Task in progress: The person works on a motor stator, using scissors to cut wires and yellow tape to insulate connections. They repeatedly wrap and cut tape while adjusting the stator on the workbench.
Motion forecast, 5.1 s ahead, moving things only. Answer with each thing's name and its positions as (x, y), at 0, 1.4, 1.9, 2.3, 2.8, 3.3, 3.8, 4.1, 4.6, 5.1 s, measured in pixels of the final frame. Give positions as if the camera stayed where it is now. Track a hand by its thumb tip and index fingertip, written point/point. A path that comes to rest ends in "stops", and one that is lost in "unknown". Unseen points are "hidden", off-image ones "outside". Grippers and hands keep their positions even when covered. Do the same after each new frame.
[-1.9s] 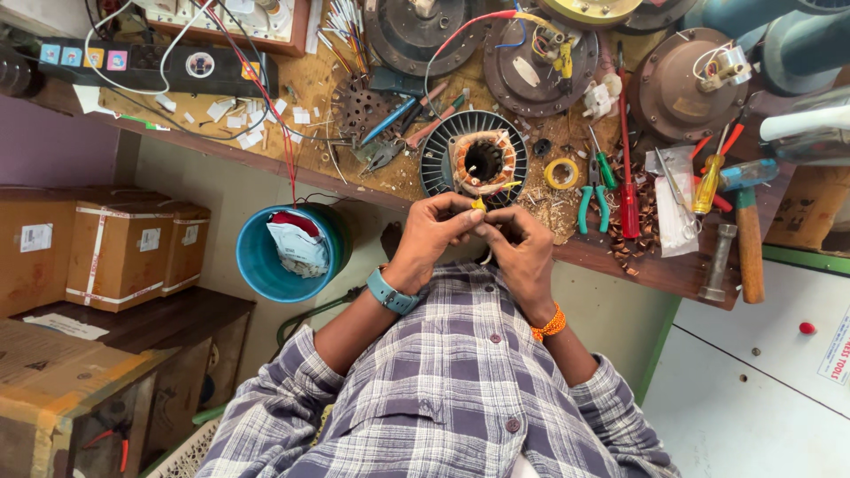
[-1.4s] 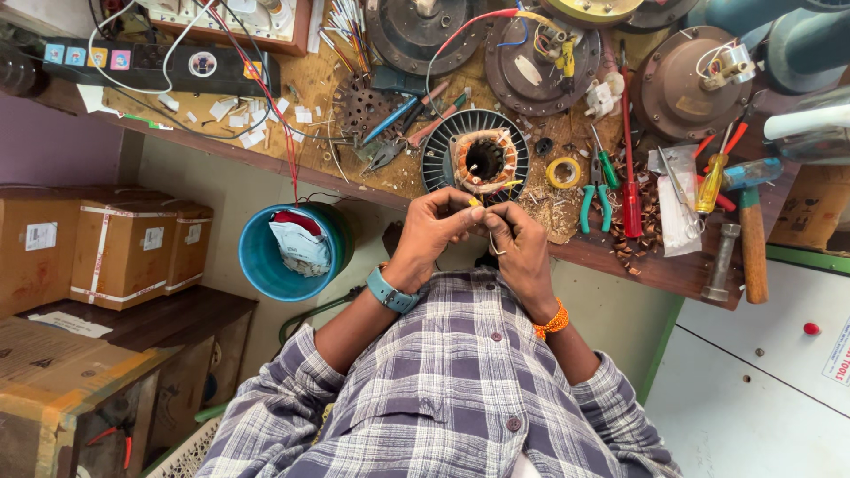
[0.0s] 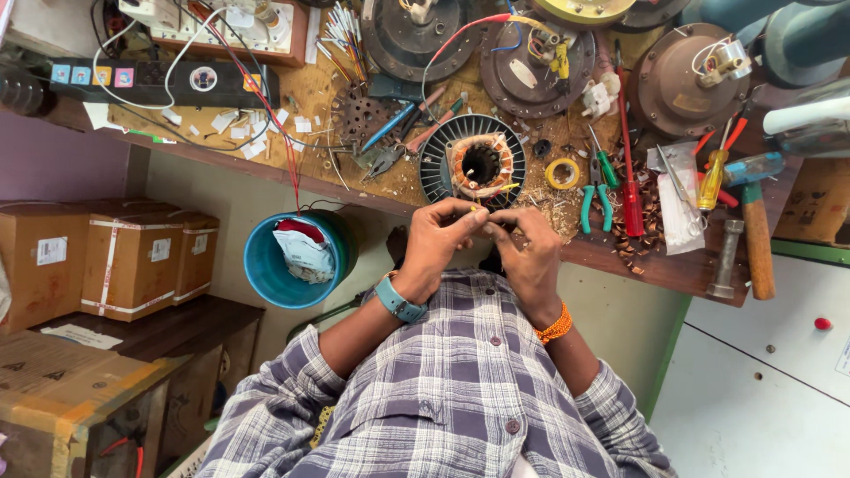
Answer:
left hand: (480, 213)/(484, 214) (473, 210)/(473, 214) (423, 211)/(434, 216) (444, 201)/(442, 187) (453, 207)/(451, 198) (454, 203)/(455, 201) (454, 214)/(455, 214) (455, 218)/(456, 216) (441, 207)/(450, 211) (448, 212)/(445, 216)
right hand: (486, 226)/(492, 218) (476, 228)/(476, 221) (525, 222)/(508, 227) (544, 235)/(528, 241) (553, 230)/(540, 232) (589, 220)/(572, 221) (599, 211)/(579, 214) (598, 209)/(577, 213) (608, 214)/(576, 215) (612, 214)/(580, 214)

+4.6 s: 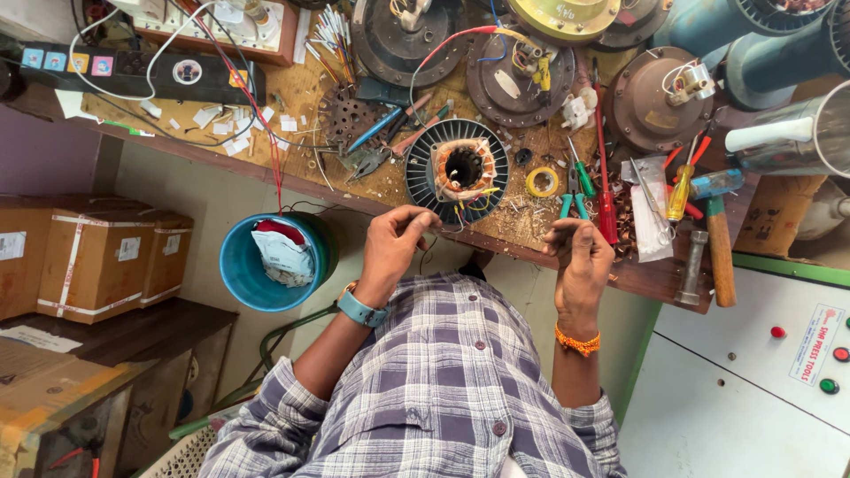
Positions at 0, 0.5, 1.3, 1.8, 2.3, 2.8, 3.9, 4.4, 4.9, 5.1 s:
yellow tape roll: (542, 182) (542, 182) (530, 184) (573, 206) (552, 246) (555, 239) (572, 244) (573, 244) (559, 258) (556, 256)
left hand: (427, 215)/(436, 219) (434, 221)/(431, 225) (428, 251)/(431, 250) (492, 275)/(497, 260) (547, 257)/(544, 195) (541, 242)/(543, 195) (549, 261)/(544, 249) (544, 257)/(547, 237) (548, 259)/(549, 239) (548, 262)/(545, 244)
right hand: (588, 227)/(557, 227) (591, 227)/(561, 226) (543, 200)/(546, 188) (588, 224)/(575, 211) (598, 270)/(584, 233) (572, 258)/(566, 244) (559, 256)/(575, 251) (555, 256)/(571, 252) (569, 261)/(571, 259) (563, 260)/(565, 259)

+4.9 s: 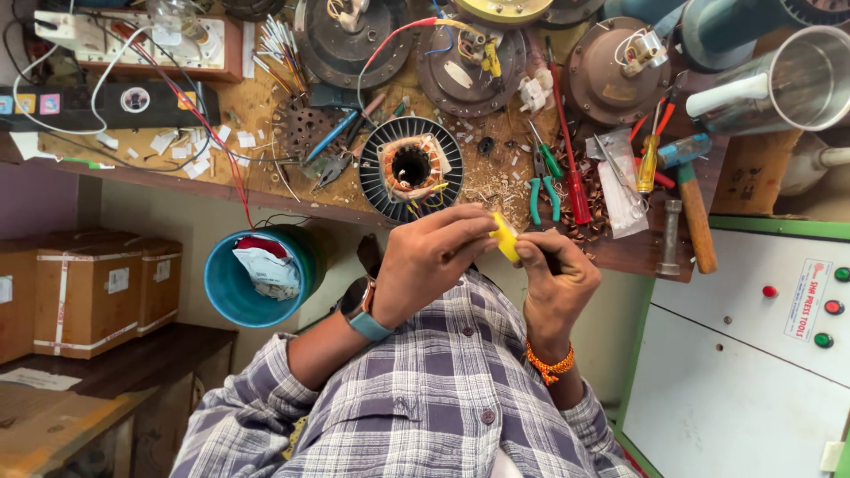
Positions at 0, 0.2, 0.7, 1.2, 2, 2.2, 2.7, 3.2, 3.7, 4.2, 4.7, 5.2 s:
yellow tape roll: (505, 239) (501, 237) (498, 236) (497, 238) (495, 235) (493, 236) (495, 235) (483, 241) (484, 246) (478, 246) (467, 247) (471, 244)
left hand: (489, 241)/(487, 221) (490, 244)/(484, 226) (484, 241)/(481, 228) (484, 243)/(482, 231) (482, 241)/(480, 228) (480, 240)/(476, 228) (483, 241)/(481, 224) (472, 232)/(466, 219) (471, 251)/(472, 235) (460, 228)/(462, 218) (457, 241)/(448, 228) (404, 203)/(419, 196)
right hand: (517, 241)/(521, 238) (511, 240)/(515, 238) (507, 236)/(513, 236) (506, 237)/(512, 235) (505, 234)/(507, 234) (502, 233)/(504, 231) (507, 232)/(509, 231) (476, 258)/(501, 208) (476, 265)/(500, 211) (468, 268)/(500, 218) (462, 271)/(492, 219) (471, 272)/(518, 217)

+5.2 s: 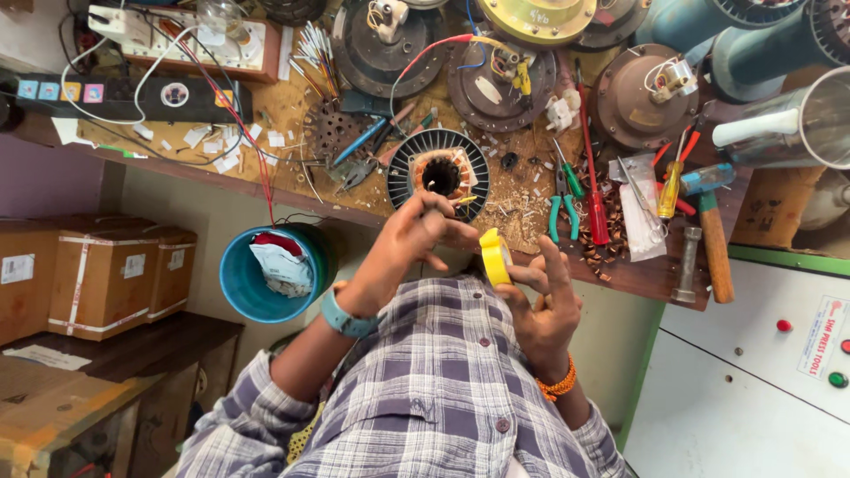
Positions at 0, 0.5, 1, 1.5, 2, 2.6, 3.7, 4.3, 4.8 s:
yellow tape roll: (497, 260) (494, 259) (492, 256) (491, 258) (465, 261) (453, 245) (512, 216) (519, 216) (524, 212)
steel scissors: (640, 198) (640, 198) (640, 198) (640, 198) (640, 198) (640, 198) (640, 198) (659, 229) (696, 248)
left hand: (436, 216)/(449, 210) (463, 270)/(489, 262) (478, 262)/(492, 233) (485, 258)/(497, 237) (447, 213)/(452, 213) (439, 223)/(438, 210) (524, 180)/(521, 183) (536, 185)/(532, 182) (545, 178)/(546, 172)
right hand: (494, 288)/(545, 238) (497, 280)/(543, 230) (488, 277)/(530, 229) (489, 282)/(528, 235) (463, 292)/(471, 284) (612, 257)/(614, 250) (644, 249)/(650, 230) (632, 248)/(651, 225) (664, 281)/(662, 263)

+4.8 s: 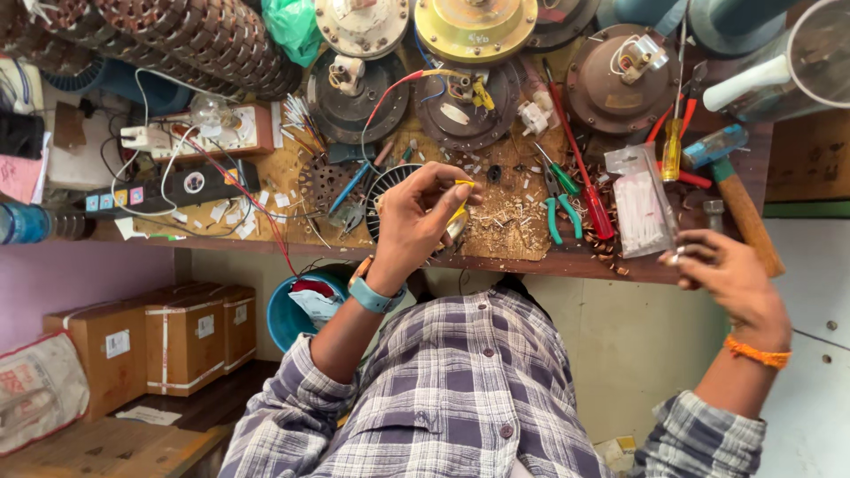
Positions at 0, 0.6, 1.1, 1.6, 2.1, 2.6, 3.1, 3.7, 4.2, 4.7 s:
yellow tape roll: (456, 224) (459, 248) (469, 266) (474, 266) (488, 271) (474, 267) (474, 270) (493, 278) (507, 284) (531, 265)
steel scissors: (668, 223) (540, 255) (567, 276) (553, 286) (552, 291) (553, 287) (560, 292) (575, 269) (589, 199) (618, 188)
small piece of yellow tape: hidden hidden hidden hidden hidden hidden hidden (507, 235) (530, 218) (544, 208)
left hand: (466, 189)/(470, 182) (478, 213)/(442, 135) (488, 229)/(443, 145) (497, 254)/(473, 173) (501, 263)/(478, 184) (493, 240)/(463, 184) (497, 248)/(477, 202) (496, 234)/(460, 174) (525, 220)/(532, 222) (536, 217)/(517, 191)
right hand: (676, 261)/(673, 242) (557, 314)/(549, 254) (594, 339)/(595, 281) (579, 341)/(572, 281) (575, 345)/(575, 291) (571, 340)/(565, 289) (578, 344)/(578, 298) (592, 312)/(589, 274) (607, 220)/(611, 207) (553, 206)/(550, 204)

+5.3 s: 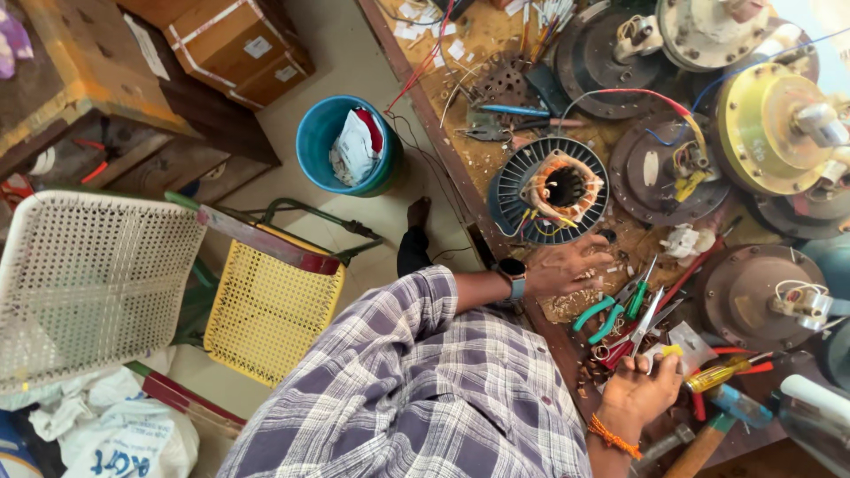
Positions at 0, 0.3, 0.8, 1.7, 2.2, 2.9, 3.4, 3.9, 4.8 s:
yellow tape roll: (569, 288) (589, 277) (585, 256) stops
small piece of yellow tape: (672, 352) (676, 341) (539, 250) (507, 231) (496, 206) (499, 205) (496, 208) (495, 204) (489, 204)
left hand: (603, 286)/(609, 261) (594, 330)/(609, 306) (472, 195)/(475, 192) (472, 204)/(484, 202) (476, 219)/(481, 216) (481, 215)/(485, 211) (481, 211)/(484, 205) (480, 200)/(496, 201) (475, 207)/(495, 194)
right hand: (678, 358)/(674, 357) (685, 346)/(676, 344) (540, 255)/(542, 255) (507, 237)/(506, 239) (498, 213)/(492, 214) (499, 213)/(494, 214) (496, 213)/(493, 213) (494, 212)/(491, 208) (489, 217)/(488, 213)

